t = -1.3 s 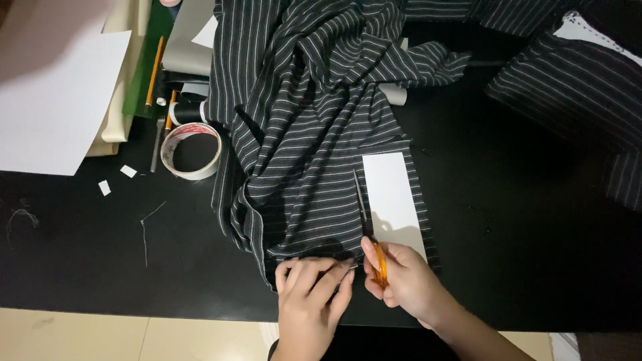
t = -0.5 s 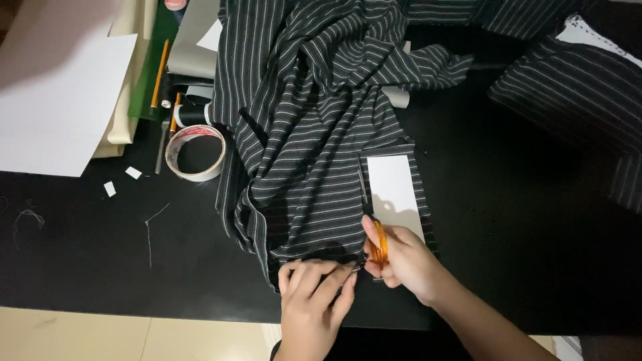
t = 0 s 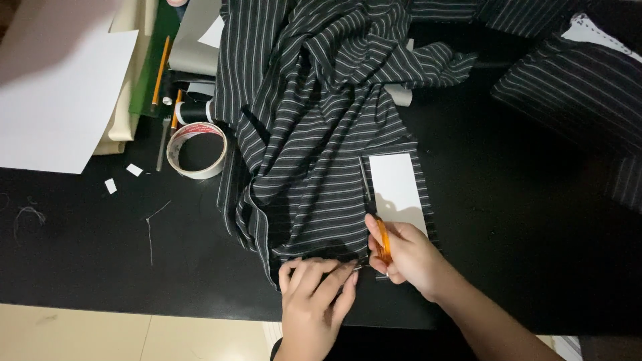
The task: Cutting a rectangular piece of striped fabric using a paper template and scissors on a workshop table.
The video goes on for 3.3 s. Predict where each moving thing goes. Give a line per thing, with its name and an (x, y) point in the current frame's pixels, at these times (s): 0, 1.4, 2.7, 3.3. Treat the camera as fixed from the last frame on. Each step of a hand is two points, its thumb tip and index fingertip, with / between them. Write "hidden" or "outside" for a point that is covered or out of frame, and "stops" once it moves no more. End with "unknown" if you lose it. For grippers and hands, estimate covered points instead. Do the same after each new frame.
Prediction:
orange-handled scissors: (373, 213) (578, 227) (579, 219) (579, 219)
white rectangular paper template: (399, 206) (415, 222) (472, 209) (460, 199)
rectangular striped fabric piece: (401, 211) (409, 220) (460, 206) (450, 196)
left hand: (357, 273)/(355, 264) (442, 275)/(433, 227) (491, 265)/(481, 218) (510, 282)/(564, 285)
right hand: (366, 217)/(373, 251) (582, 256)/(610, 243) (521, 358)/(501, 308) (564, 330)/(530, 315)

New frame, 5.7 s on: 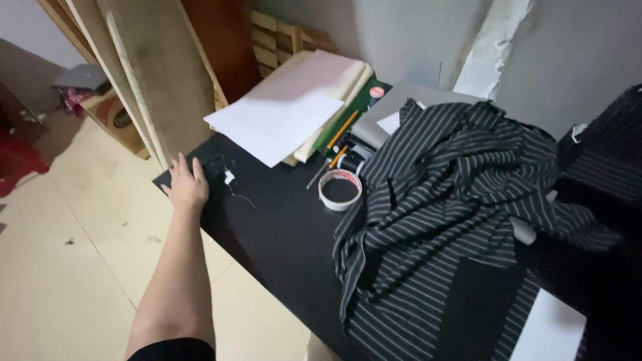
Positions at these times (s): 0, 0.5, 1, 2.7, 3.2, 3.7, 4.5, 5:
white rectangular paper template: (547, 336) (547, 336) (547, 336) (547, 336) (547, 336) (547, 336) (533, 355) (529, 324)
rectangular striped fabric piece: (534, 329) (534, 329) (534, 329) (534, 329) (534, 329) (534, 329) (523, 350) (521, 328)
large black striped fabric: (451, 216) (451, 216) (451, 216) (467, 148) (473, 116) (484, 118) (494, 133) (494, 133)
left hand: (195, 159)/(183, 154) (259, 197)/(240, 165) (221, 198)/(215, 184) (473, 162)/(483, 151) (500, 147)/(482, 119) (510, 194)/(534, 183) (566, 321)/(556, 279) (541, 281)/(536, 259)

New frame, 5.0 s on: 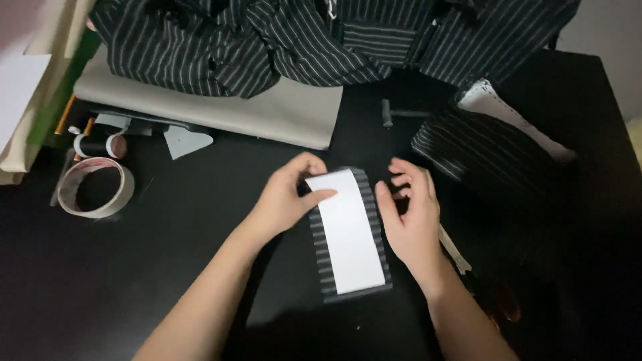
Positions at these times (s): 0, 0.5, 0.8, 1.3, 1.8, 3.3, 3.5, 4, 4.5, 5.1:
white rectangular paper template: (347, 231) (321, 182) (361, 177) (348, 167) (377, 157) (349, 239) (360, 239) (340, 214) (321, 183) (320, 183)
rectangular striped fabric piece: (347, 234) (323, 178) (365, 176) (352, 172) (379, 169) (327, 245) (339, 238) (326, 212) (303, 179) (301, 184)
left hand: (333, 194)/(323, 174) (297, 159)/(278, 125) (284, 180)/(279, 172) (280, 171)/(274, 150) (379, 324)/(381, 267) (349, 210)/(356, 213) (351, 228)/(349, 203) (320, 186)/(316, 169) (295, 166)/(289, 152) (300, 173)/(291, 159)
right hand: (377, 187)/(394, 161) (346, 215)/(364, 170) (399, 189)/(424, 179) (382, 187)/(399, 176) (405, 180)/(420, 165) (373, 204)/(383, 164) (378, 198)/(402, 153) (342, 228)/(354, 201) (355, 206)/(365, 181) outside

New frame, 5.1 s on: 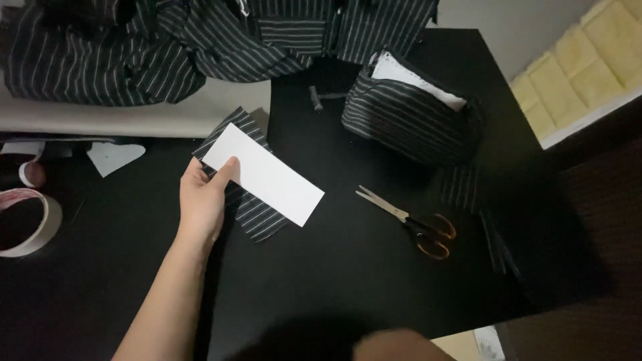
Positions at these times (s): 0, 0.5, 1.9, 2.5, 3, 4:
white rectangular paper template: (264, 173) (263, 179) (290, 175) (283, 181) (248, 163) (265, 200)
rectangular striped fabric piece: (246, 178) (243, 181) (277, 175) (274, 176) (246, 162) (267, 201)
left hand: (236, 157)/(226, 147) (235, 161)/(226, 153) (233, 152)/(258, 142) (257, 165)/(253, 146) (216, 151)/(205, 133) (215, 188)/(203, 153)

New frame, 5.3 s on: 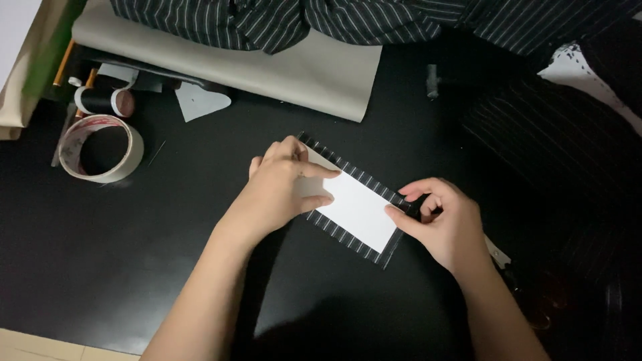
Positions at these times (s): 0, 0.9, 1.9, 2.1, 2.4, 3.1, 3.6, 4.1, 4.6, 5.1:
sewing needle: (156, 153) (156, 153) (156, 153) (156, 153) (156, 153) (213, 288) (320, 221) (319, 224) (311, 254) (303, 247)
left hand: (325, 206)/(331, 179) outside/(8, 210) (94, 280)/(98, 278) (51, 239)/(46, 237) (110, 209)/(114, 214) (213, 284)/(213, 297) (276, 308)/(276, 322) (256, 282)/(270, 270) (304, 274)/(303, 272) (293, 264)/(294, 266)
right hand: (392, 214)/(406, 197) (421, 180)/(416, 182) (417, 185)/(413, 184) (416, 190)/(410, 190) (413, 193)/(408, 187) (288, 274)/(254, 284) (324, 233)/(304, 233) (328, 237)/(316, 233) (320, 250)/(310, 245) (313, 250)/(307, 246)

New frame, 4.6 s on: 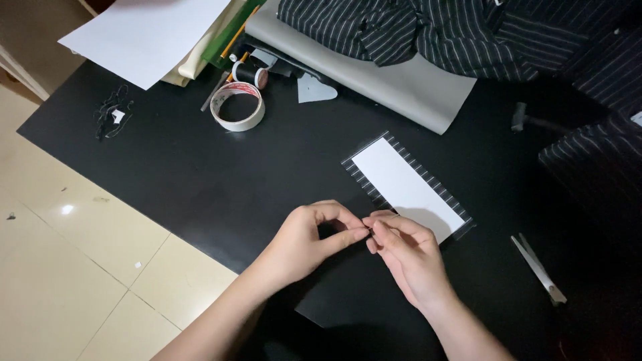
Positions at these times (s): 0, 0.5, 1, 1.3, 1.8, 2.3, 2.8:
sewing needle: (369, 230) (364, 222) (360, 231) (361, 233) (346, 248) (352, 239) hidden
left hand: (366, 232)/(364, 233) (357, 225)/(358, 227) (239, 156)/(249, 163) (16, 62)/(24, 81) (107, 44)/(112, 51) (55, 81)/(48, 58) (232, 238)/(245, 218)
right hand: (378, 229)/(370, 222) (372, 227)/(367, 223) (364, 233)/(361, 233) (366, 235)/(359, 239) (347, 251)/(344, 251) (350, 249)/(362, 253) (342, 162)/(370, 196)

